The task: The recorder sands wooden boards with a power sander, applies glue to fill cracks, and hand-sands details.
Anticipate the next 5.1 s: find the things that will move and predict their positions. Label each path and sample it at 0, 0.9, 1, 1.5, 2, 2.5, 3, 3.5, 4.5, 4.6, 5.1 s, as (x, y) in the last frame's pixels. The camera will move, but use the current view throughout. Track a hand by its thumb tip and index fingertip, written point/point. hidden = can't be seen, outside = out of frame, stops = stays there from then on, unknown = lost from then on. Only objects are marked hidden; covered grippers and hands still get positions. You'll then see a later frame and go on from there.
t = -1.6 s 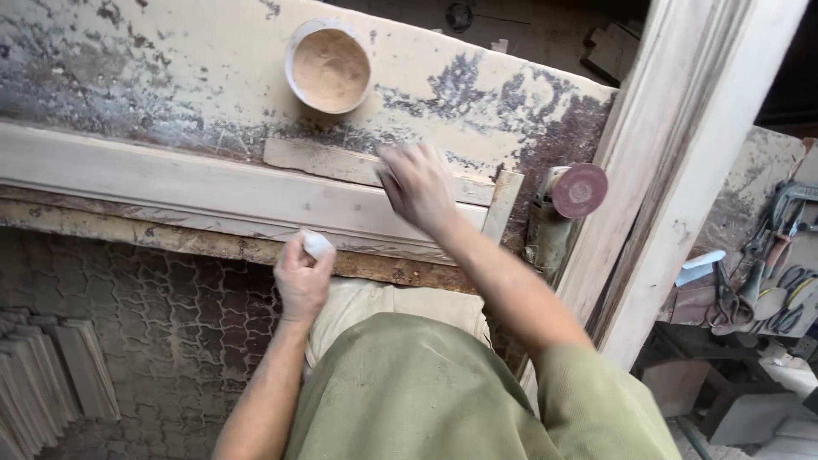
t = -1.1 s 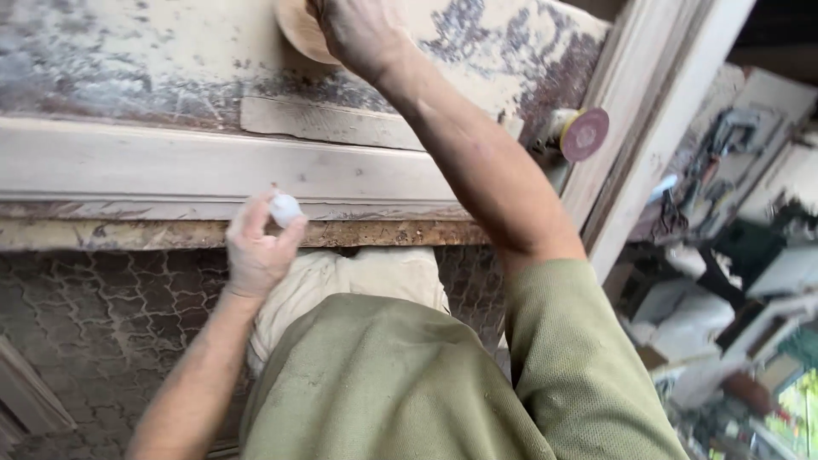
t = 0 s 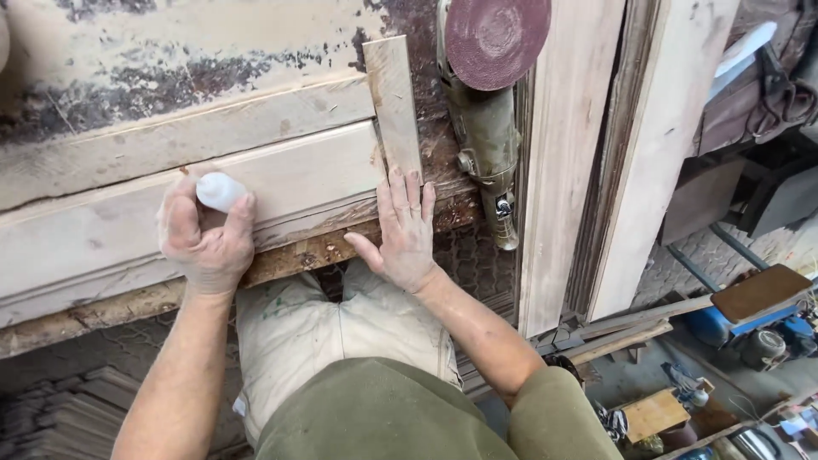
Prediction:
small white glue bottle: (219, 192) (336, 214) (347, 210) (348, 203) (334, 207) (318, 211) (206, 211) (162, 200) (187, 135) (188, 142) (194, 147)
folded blue sandpaper: (741, 54) (741, 54) (741, 54) (741, 54) (741, 54) (741, 54) (741, 54) (741, 54) (374, 188) (350, 152) (352, 192)
left hand: (257, 194)/(211, 176) (357, 222)/(321, 234) (365, 214)/(332, 227) (360, 214)/(339, 215) (349, 218)/(324, 222) (337, 220)/(310, 227) (240, 220)/(211, 204) (185, 212)/(161, 189) (212, 132)/(184, 137) (213, 135)/(186, 138) (220, 141)/(190, 142)
right hand: (344, 232)/(378, 177) (388, 222)/(421, 171) (387, 221)/(424, 170) (389, 219)/(421, 171) (391, 220)/(423, 171) (388, 219)/(420, 171) (348, 249)/(358, 209) (396, 238)/(417, 187) (379, 207)/(371, 167) (356, 174)/(356, 137) (363, 205)/(337, 169)

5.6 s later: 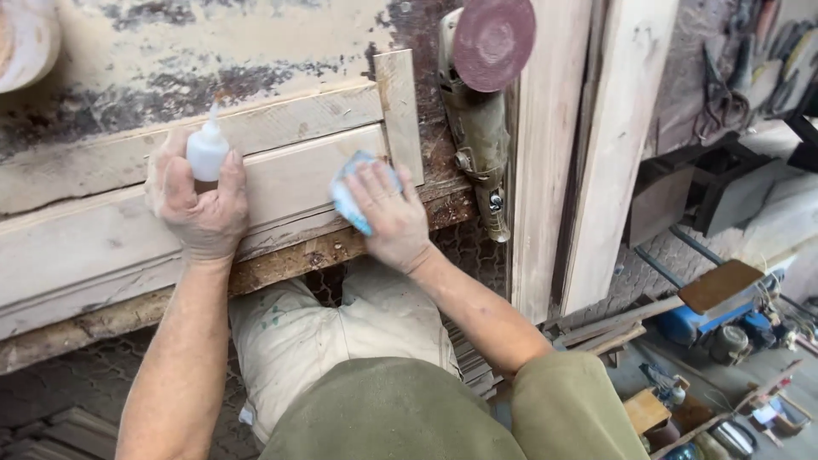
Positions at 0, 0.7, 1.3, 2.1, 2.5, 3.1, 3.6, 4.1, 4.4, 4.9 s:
small white glue bottle: (207, 151) (194, 130) (193, 134) (197, 152) (212, 154) (206, 160) (206, 165) (262, 202) (343, 213) (345, 209)
folded blue sandpaper: (355, 192) (390, 208) (327, 215) (402, 186) (360, 215) (360, 198) (341, 176) (363, 208) (407, 221) (413, 222)
white tub of wood dust: (26, 41) (26, 41) outside outside stops
left hand: (234, 145)/(208, 150) (217, 131)/(186, 134) (209, 136)/(185, 138) (229, 147)/(175, 144) (232, 148)/(210, 152) (225, 154)/(203, 157) (231, 160)/(205, 159) (285, 205)/(261, 208) (356, 220)/(336, 222) (355, 219)/(339, 219)
right hand: (366, 212)/(348, 177) (384, 215)/(376, 186) outside (378, 215)/(396, 170) (363, 219)/(362, 199) (361, 212)/(356, 181) (342, 207)/(342, 172) (378, 223)/(358, 196) (409, 231)/(398, 211) (410, 229)/(401, 211)

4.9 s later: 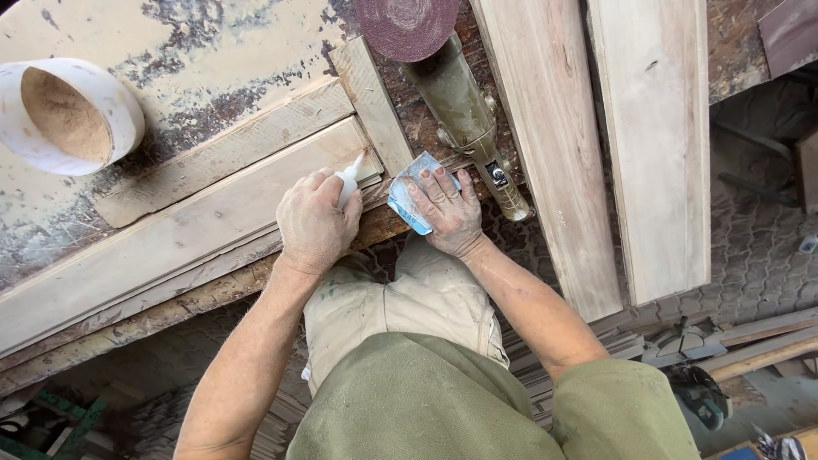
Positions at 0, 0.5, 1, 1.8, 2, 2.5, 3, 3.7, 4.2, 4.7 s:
small white glue bottle: (346, 184) (347, 182) (336, 190) (317, 207) (260, 236) (228, 247) (228, 246) (199, 270) (207, 267) (42, 267)
folded blue sandpaper: (417, 193) (414, 193) (414, 193) (409, 193) (409, 194) (406, 194) (405, 194) (403, 190) (388, 192) (230, 194)
left hand: (357, 193)/(342, 194) (357, 193)/(342, 193) (345, 198)/(329, 203) (314, 212)/(304, 221) (257, 238)/(244, 250) (215, 254)/(202, 266) (216, 256)/(204, 267) (186, 278)/(176, 286) (190, 277)/(182, 286) (1, 276)/(18, 279)
right hand: (425, 203)/(406, 184) (425, 205)/(406, 185) (427, 204)/(406, 184) (418, 205)/(405, 184) (416, 205)/(405, 182) (414, 208)/(403, 183) (414, 208)/(403, 182) (418, 204)/(401, 180) (409, 206)/(388, 180) (277, 191)/(229, 170)

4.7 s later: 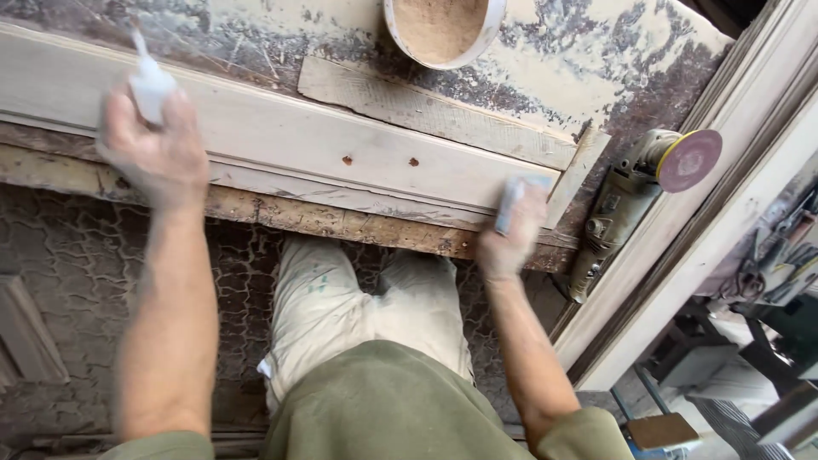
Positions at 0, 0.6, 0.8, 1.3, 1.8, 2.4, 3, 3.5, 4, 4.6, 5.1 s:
small white glue bottle: (151, 87) (163, 83) (177, 87) (280, 115) (466, 9) (481, 6) stops
folded blue sandpaper: (518, 201) (539, 210) (450, 185) (482, 194) (669, 256) (739, 251) stops
angle grinder with sanding disc: (626, 207) (626, 207) (626, 207) (626, 207) (626, 207) (626, 207) (539, 276) (353, 299) (282, 311) (136, 242) outside
left hand: (170, 86)/(167, 97) (177, 74)/(170, 71) (192, 86)/(180, 71) (310, 131)/(291, 104) (508, 49)/(503, 24) (361, 271)/(336, 246) (160, 234)/(126, 220) (62, 152)/(19, 130) (1, 54)/outside outside outside
right hand: (504, 207)/(518, 179) (514, 194)/(533, 170) (441, 180)/(452, 147) (491, 224)/(505, 189) (739, 311)/(751, 310) (629, 209)/(691, 200) (496, 321)/(521, 299) (273, 363)/(312, 318) (186, 359)/(229, 293) (32, 326)/(87, 242) outside

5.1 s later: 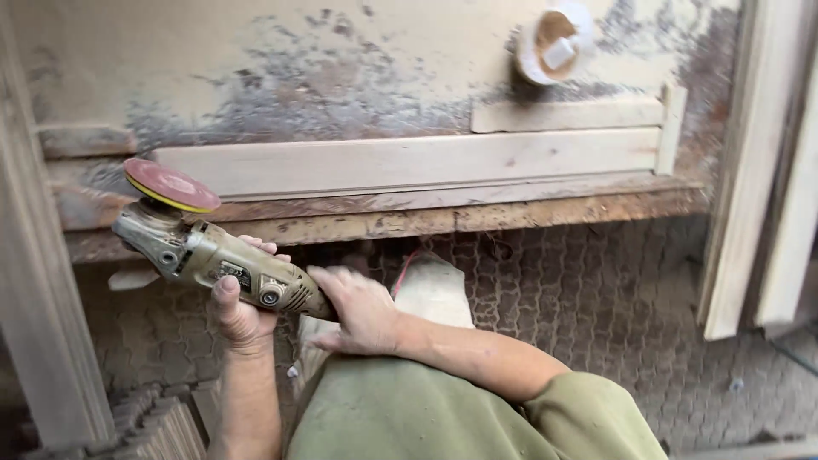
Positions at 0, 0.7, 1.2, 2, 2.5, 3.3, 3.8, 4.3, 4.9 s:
angle grinder with sanding disc: (217, 256) (212, 254) (249, 212) (279, 212) (578, 202) (690, 190) (608, 184) (688, 195) (671, 202)
left hand: (232, 283)/(247, 241) (251, 255)/(213, 240) (274, 235)/(233, 220) (311, 227)/(256, 213) (604, 229)/(561, 205) (714, 216)/(684, 190) (633, 208)/(597, 193) (712, 219)/(681, 195) (697, 226)/(661, 202)
right hand: (313, 335)/(310, 265) (319, 325)/(300, 268) (492, 193)/(525, 161) (496, 203)/(527, 165) (707, 186)/(729, 170) (728, 186)/(744, 169) (731, 185)/(747, 167) (732, 186)/(748, 168) (720, 188)/(734, 171)

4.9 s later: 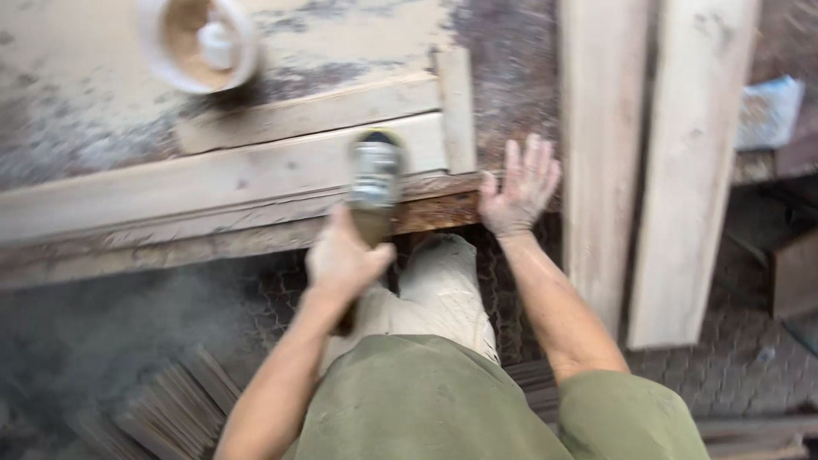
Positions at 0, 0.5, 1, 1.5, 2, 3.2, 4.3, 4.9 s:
angle grinder with sanding disc: (369, 211) (152, 244) (390, 209) (195, 243) (335, 229) outside outside (106, 259)
left hand: (385, 249)/(345, 216) (203, 256)/(151, 251) (387, 252)/(356, 212) (239, 263)/(190, 249) (347, 265)/(312, 235) outside outside (130, 286)/(96, 264)
right hand: (484, 171)/(510, 140) (489, 165)/(517, 131) (495, 168)/(525, 135) (484, 168)/(513, 134) (486, 166)/(518, 132) (309, 246)/(318, 225) (198, 205)/(200, 163) (269, 296)/(271, 268)

